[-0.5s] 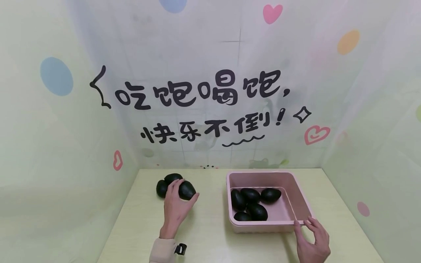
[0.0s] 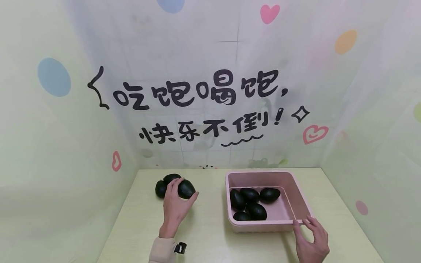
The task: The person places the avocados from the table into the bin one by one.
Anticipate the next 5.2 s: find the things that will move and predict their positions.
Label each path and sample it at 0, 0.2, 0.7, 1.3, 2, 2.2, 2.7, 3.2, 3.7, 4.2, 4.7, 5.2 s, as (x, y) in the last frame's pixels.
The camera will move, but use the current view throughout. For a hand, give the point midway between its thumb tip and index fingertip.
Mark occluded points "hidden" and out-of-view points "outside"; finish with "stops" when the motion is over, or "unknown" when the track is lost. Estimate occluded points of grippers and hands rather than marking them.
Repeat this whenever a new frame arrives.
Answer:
dark green avocado: (186, 190) (187, 189) (192, 186) (199, 182) (210, 178) (213, 178) (219, 179) (224, 180) (228, 182) (233, 183) (238, 186) (244, 189)
left hand: (185, 185) (186, 185) (192, 182) (199, 178) (210, 175) (213, 176) (218, 176) (224, 178) (228, 178) (233, 181) (238, 184) (244, 187)

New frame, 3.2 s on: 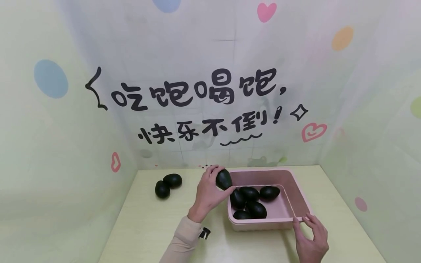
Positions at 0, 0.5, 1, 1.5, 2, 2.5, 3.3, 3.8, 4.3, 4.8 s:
dark green avocado: (224, 180) (227, 181) (232, 183) (237, 185) (243, 188) (240, 207) stops
left hand: (223, 177) (227, 178) (232, 180) (237, 183) (243, 186) (244, 187) (236, 186) (231, 186) (227, 185) (223, 185)

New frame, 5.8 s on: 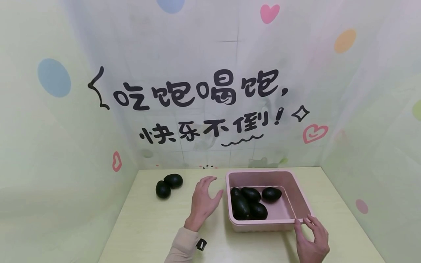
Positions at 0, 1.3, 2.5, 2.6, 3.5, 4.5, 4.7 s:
left hand: (214, 184) (200, 187) (187, 189) (185, 189) (171, 186) (162, 186) (160, 186)

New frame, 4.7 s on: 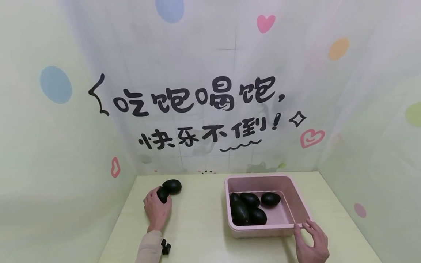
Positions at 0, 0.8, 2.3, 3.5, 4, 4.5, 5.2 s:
dark green avocado: (162, 194) (162, 195) (163, 199) (173, 195) (175, 192) (177, 188) (183, 184)
left hand: (158, 192) (157, 192) (159, 197) (169, 192) (171, 189) (173, 187) (180, 182)

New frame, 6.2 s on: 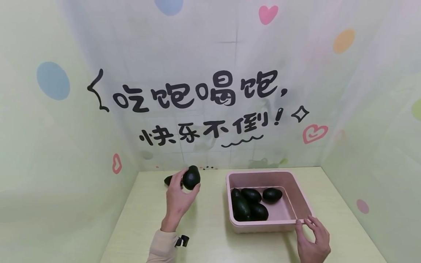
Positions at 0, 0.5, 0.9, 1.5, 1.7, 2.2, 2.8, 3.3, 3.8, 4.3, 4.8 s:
dark green avocado: (191, 178) (196, 178) (201, 177) (208, 177) (211, 178) (215, 178) (221, 179) (226, 179) (230, 180) (236, 181) (240, 181)
left hand: (188, 176) (193, 176) (198, 176) (205, 176) (208, 177) (213, 176) (218, 177) (223, 178) (228, 178) (234, 180) (238, 180)

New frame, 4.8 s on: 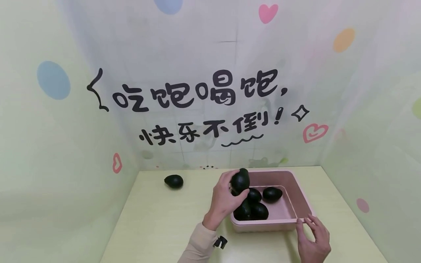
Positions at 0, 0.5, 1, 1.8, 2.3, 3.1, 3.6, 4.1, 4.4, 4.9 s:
dark green avocado: (240, 180) (244, 182) (253, 196) stops
left hand: (238, 179) (241, 179) (230, 179) (217, 180) (211, 181) (201, 182) (198, 183) (192, 184) (190, 184) (186, 183)

